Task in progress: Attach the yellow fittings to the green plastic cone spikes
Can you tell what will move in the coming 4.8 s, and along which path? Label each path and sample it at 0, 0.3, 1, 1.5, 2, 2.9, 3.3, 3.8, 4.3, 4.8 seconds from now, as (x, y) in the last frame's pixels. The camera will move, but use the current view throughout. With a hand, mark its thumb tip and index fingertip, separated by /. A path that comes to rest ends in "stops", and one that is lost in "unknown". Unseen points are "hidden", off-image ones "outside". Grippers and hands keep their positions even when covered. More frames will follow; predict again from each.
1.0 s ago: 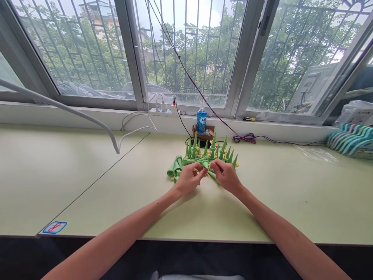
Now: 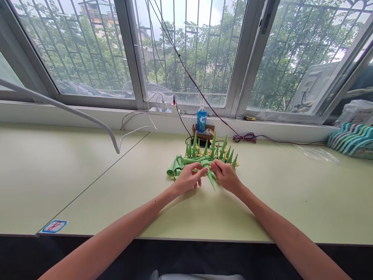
green plastic cone spike: (209, 173) (208, 173) (206, 167) (206, 163) (205, 164) (208, 169) (207, 167) (206, 165) (207, 167) (210, 163)
left hand: (209, 168)/(204, 175) (209, 170)/(204, 170) (209, 172)/(205, 168) (209, 170)/(205, 167) (202, 159)/(209, 179) (208, 167)/(205, 176) (210, 172)/(208, 175) (209, 173)/(211, 169) (207, 173)/(213, 166) (207, 165)/(204, 168)

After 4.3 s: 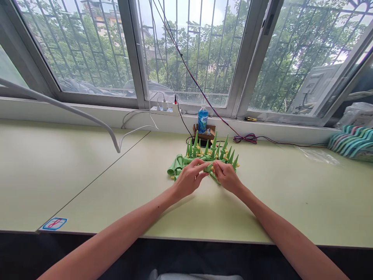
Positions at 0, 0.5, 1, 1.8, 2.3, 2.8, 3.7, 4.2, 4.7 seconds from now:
left hand: (207, 173)/(213, 166) (208, 165)/(204, 168) (207, 163)/(210, 177) (211, 172)/(206, 175) (210, 173)/(209, 167) (209, 172)/(207, 165) (205, 159)/(210, 175) (207, 163)/(208, 175) (211, 172)/(208, 171)

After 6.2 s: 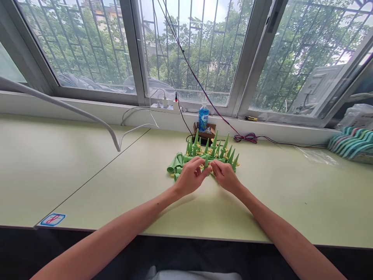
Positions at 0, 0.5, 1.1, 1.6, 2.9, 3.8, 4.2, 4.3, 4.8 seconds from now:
green plastic cone spike: (206, 163) (209, 162) (208, 164) (208, 165) (209, 172) (210, 167) (208, 165) (207, 164) (206, 163)
left hand: (211, 168)/(206, 171) (203, 157)/(205, 175) (206, 159)/(207, 183) (205, 161)/(210, 181) (211, 171)/(206, 173) (208, 170)/(211, 166) (208, 169)/(209, 165) stops

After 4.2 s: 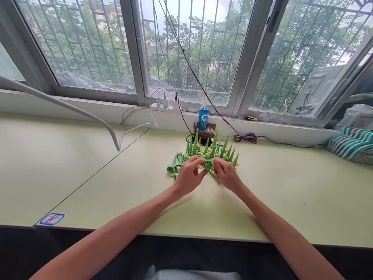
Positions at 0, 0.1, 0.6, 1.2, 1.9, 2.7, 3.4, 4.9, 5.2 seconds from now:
left hand: (207, 169)/(209, 164) (208, 169)/(208, 164) (208, 167)/(206, 163) (203, 156)/(210, 174) (206, 161)/(208, 172) (209, 170)/(206, 172) (206, 171)/(208, 164) (208, 163)/(205, 174) (209, 166)/(204, 173)

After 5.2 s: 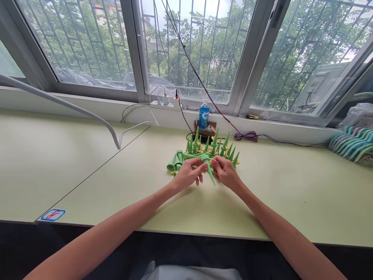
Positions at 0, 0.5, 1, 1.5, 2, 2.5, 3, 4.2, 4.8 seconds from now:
green plastic cone spike: (209, 170) (209, 169) (207, 166) (205, 170) (205, 173) stops
left hand: (209, 164)/(204, 171) (210, 166)/(204, 170) (210, 164)/(205, 168) (211, 163)/(209, 164) (212, 165)/(211, 170) stops
right hand: (211, 160)/(216, 169) (211, 159)/(215, 168) (211, 159)/(214, 167) (208, 162)/(214, 171) (206, 165)/(215, 173) (204, 167)/(214, 175) (204, 168)/(214, 175) (207, 164)/(217, 174) (207, 165)/(216, 175)

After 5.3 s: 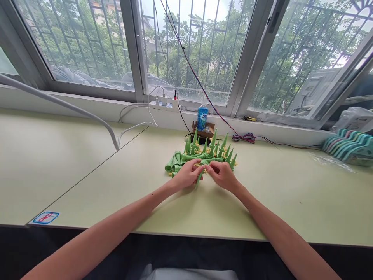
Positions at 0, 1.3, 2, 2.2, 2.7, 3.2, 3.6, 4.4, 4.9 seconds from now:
left hand: (208, 165)/(206, 164) (202, 171)/(201, 167) (202, 166)/(202, 166) (203, 167)/(202, 168) stops
right hand: (206, 166)/(214, 176) (211, 161)/(216, 170) (211, 162)/(216, 170) (211, 161)/(216, 170) (207, 167)/(207, 170) (203, 171)/(201, 170) (203, 171)/(202, 171) (205, 170)/(205, 172) (205, 173)/(206, 174)

